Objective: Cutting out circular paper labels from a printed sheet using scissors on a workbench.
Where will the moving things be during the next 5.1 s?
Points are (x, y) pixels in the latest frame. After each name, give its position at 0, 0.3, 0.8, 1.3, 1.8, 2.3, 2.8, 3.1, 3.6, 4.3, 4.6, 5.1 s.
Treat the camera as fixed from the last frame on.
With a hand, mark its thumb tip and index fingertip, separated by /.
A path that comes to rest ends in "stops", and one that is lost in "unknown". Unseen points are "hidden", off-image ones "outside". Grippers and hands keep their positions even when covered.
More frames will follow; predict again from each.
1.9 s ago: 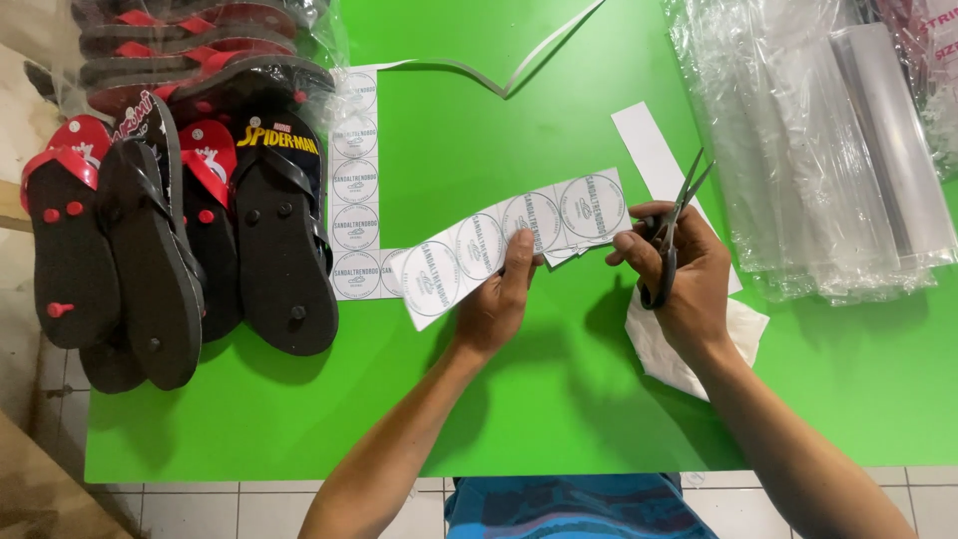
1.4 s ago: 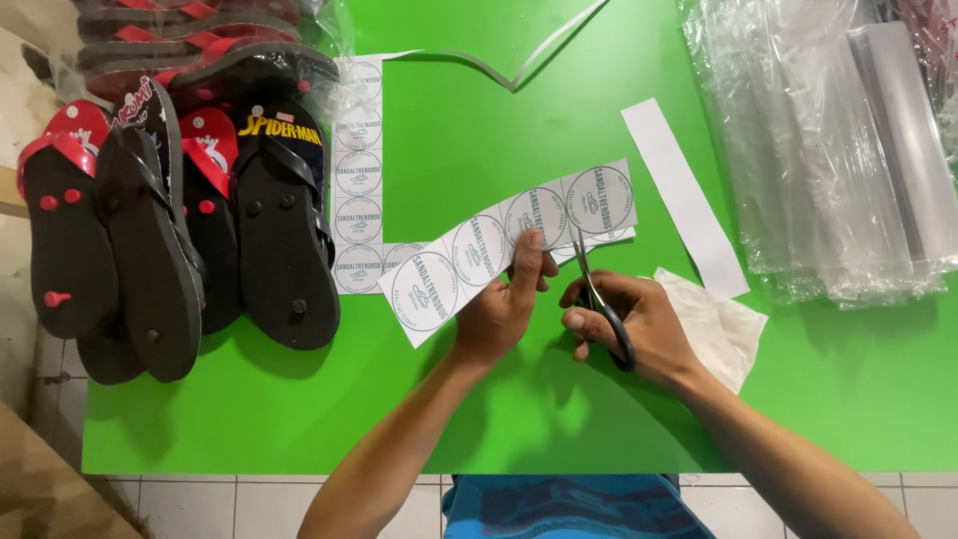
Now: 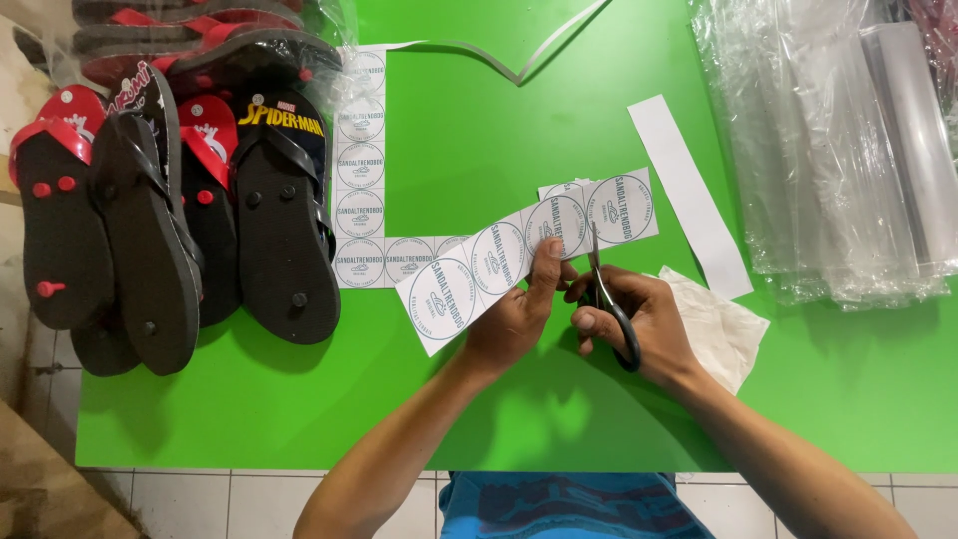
left hand: (559, 250)/(570, 265) (561, 253)/(573, 273) (556, 248)/(569, 270) (553, 246)/(567, 270) (554, 247)/(569, 270) (553, 246)/(568, 271) (557, 248)/(569, 271) (562, 252)/(571, 270) (563, 250)/(574, 266) (568, 248)/(577, 263) (574, 245)/(581, 263) (579, 238)/(590, 258)
right hand: (571, 316)/(572, 301) (569, 315)/(570, 298) (571, 311)/(576, 303) (571, 307)/(579, 304) (572, 306)/(580, 303) (571, 306)/(582, 304) (573, 304)/(583, 303) (575, 301)/(586, 301) (576, 298)/(585, 300) (578, 295)/(586, 298) stops

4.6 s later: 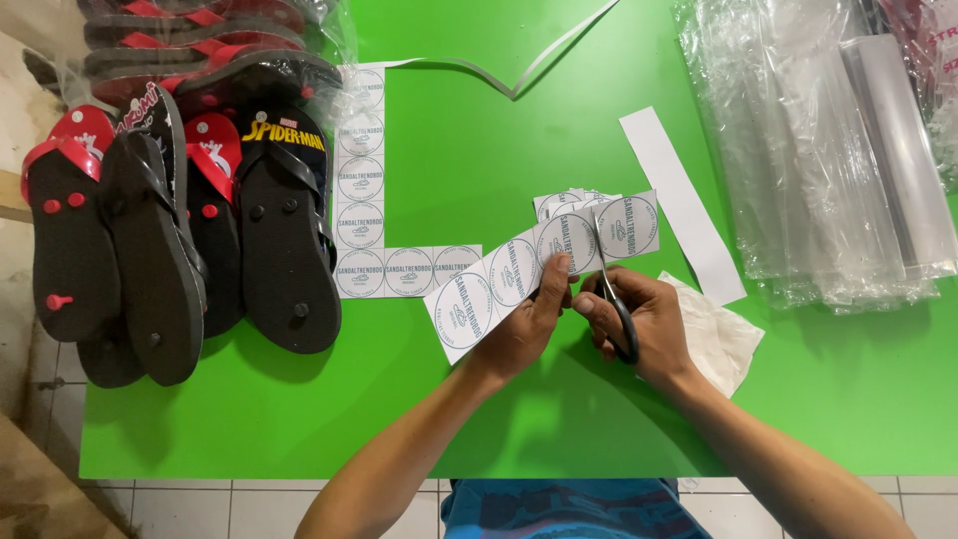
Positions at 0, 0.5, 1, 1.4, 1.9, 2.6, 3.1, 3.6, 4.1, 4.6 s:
black-handled scissors: (606, 284) (607, 284) (607, 279) (606, 278) (606, 276) (599, 271) (597, 270) (598, 269) (624, 256) (655, 248)
strip of printed round labels: (537, 259) (536, 258) (537, 256) (537, 255) (538, 255) (534, 254) (530, 252) (507, 261) (510, 261) (523, 223)
left hand: (568, 253)/(576, 271) (573, 246)/(584, 266) (573, 247)/(587, 269) (570, 240)/(586, 267) (567, 243)/(584, 281) (558, 249)/(576, 284) (556, 244)/(573, 274) (555, 247)/(575, 277) (564, 246)/(572, 281) (527, 239)/(544, 274)
right hand: (576, 298)/(583, 302) (577, 297)/(585, 302) (576, 293)/(584, 298) (575, 291)/(584, 299) (573, 289)/(582, 294) (569, 282)/(579, 293) (567, 278)/(576, 293) (565, 277)/(575, 292) (583, 268)/(588, 268) (612, 253)/(612, 253)

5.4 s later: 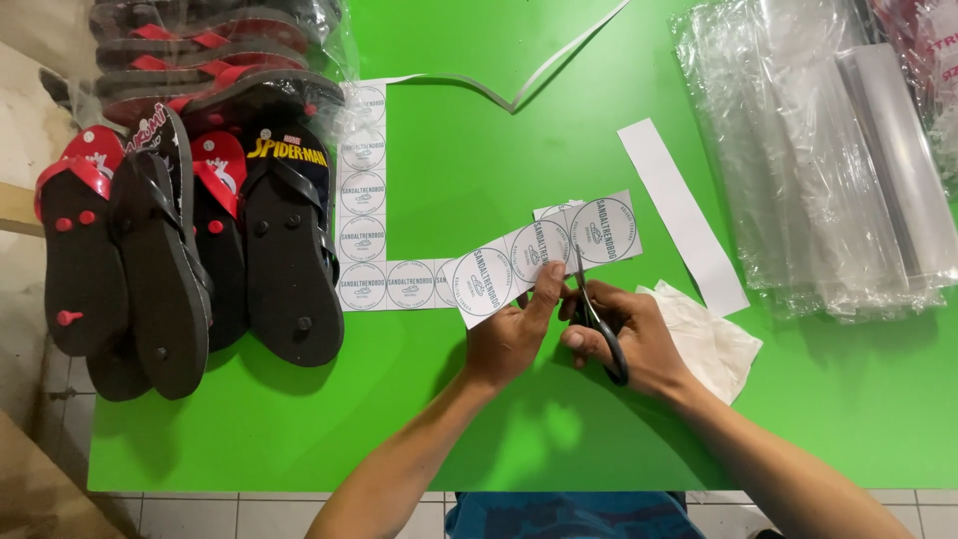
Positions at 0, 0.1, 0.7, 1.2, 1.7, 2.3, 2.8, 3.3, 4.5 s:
left hand: (555, 267)/(567, 301) (559, 268)/(570, 302) (562, 265)/(571, 289) (561, 264)/(570, 289) (559, 262)/(571, 282) (560, 262)/(570, 279) (561, 264)/(571, 275) (557, 265)/(567, 275) (574, 268)/(579, 275)
right hand: (557, 335)/(561, 317) (557, 335)/(563, 319) (555, 334)/(561, 315) (558, 331)/(562, 316) (560, 328)/(567, 320) (558, 327)/(571, 324) (556, 325)/(571, 324) (559, 323)/(572, 322) (566, 316)/(576, 316)

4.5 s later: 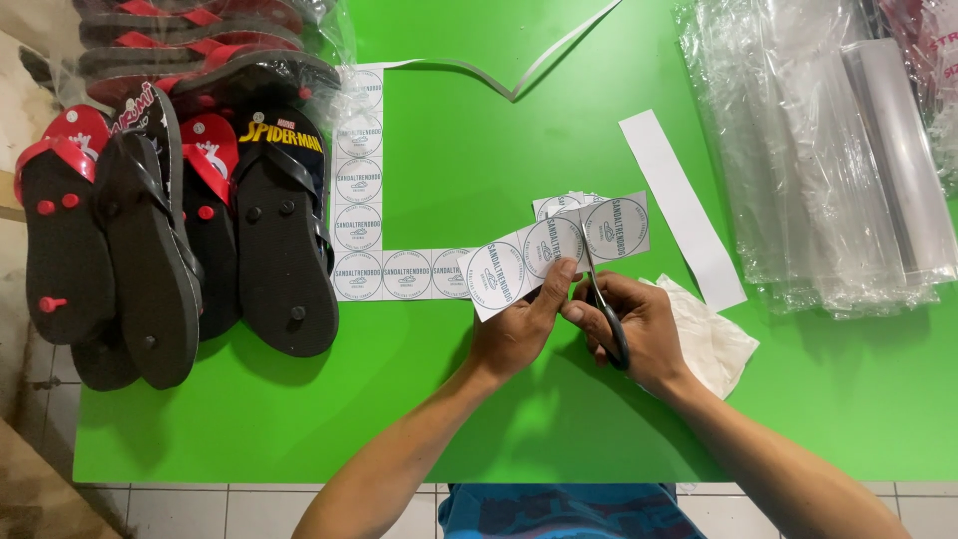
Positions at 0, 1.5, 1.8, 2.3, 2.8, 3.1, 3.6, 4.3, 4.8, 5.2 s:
left hand: (578, 260)/(582, 268) (563, 252)/(567, 292) (563, 254)/(569, 286) (564, 248)/(569, 284) (561, 242)/(564, 288) (559, 242)/(562, 289) (558, 242)/(562, 286) (551, 243)/(560, 277) stops
right hand: (567, 309)/(577, 310) (577, 302)/(580, 301) (576, 300)/(582, 302) (573, 296)/(581, 300) (573, 291)/(580, 297) (570, 289)/(577, 296) (567, 287)/(576, 296) stops

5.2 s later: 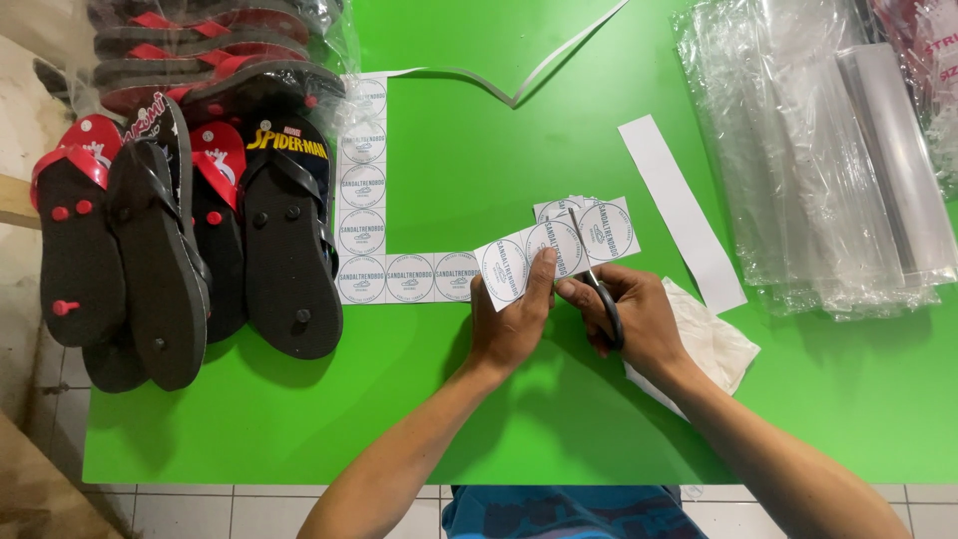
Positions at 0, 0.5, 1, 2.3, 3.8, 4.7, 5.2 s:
black-handled scissors: (591, 274) (590, 273) (592, 274) (579, 310) stops
strip of printed round labels: (549, 250) (545, 252) (523, 260) (551, 243) stops
left hand: (549, 246)/(563, 280) (550, 246)/(561, 281) (547, 245)/(557, 282) (546, 244)/(546, 281) stops
right hand: (563, 287)/(572, 297) (562, 284)/(571, 295) (561, 288)/(571, 295) (547, 341)/(556, 321) (554, 345)/(558, 324) (552, 342)/(560, 325) (552, 337)/(562, 330)

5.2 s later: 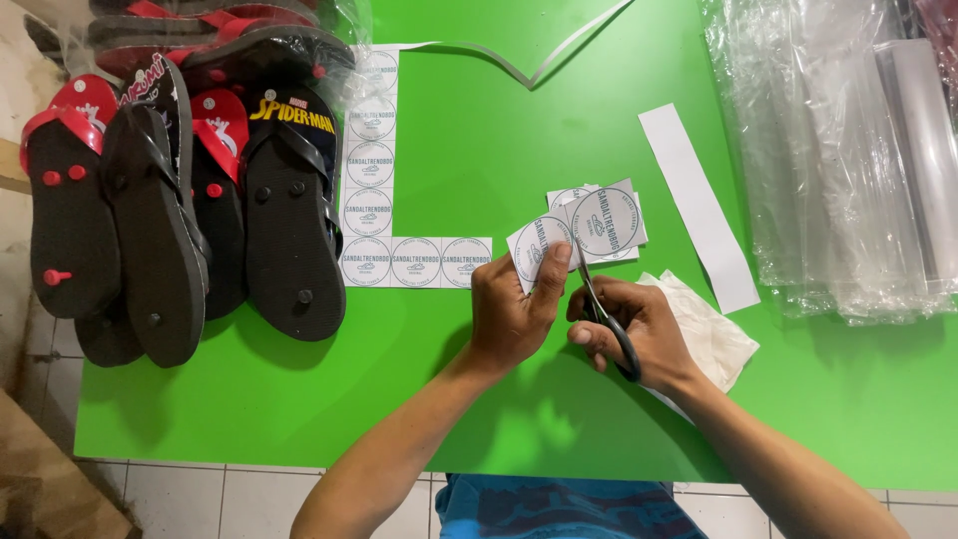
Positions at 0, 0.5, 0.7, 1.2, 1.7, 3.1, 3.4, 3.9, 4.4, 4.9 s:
right hand: (565, 330)/(574, 323) (565, 328)/(573, 322) (565, 327)/(573, 321) (566, 324)/(575, 322) (566, 324)/(577, 325) (570, 319)/(581, 320) (568, 319)/(581, 321) (571, 314)/(581, 314) stops

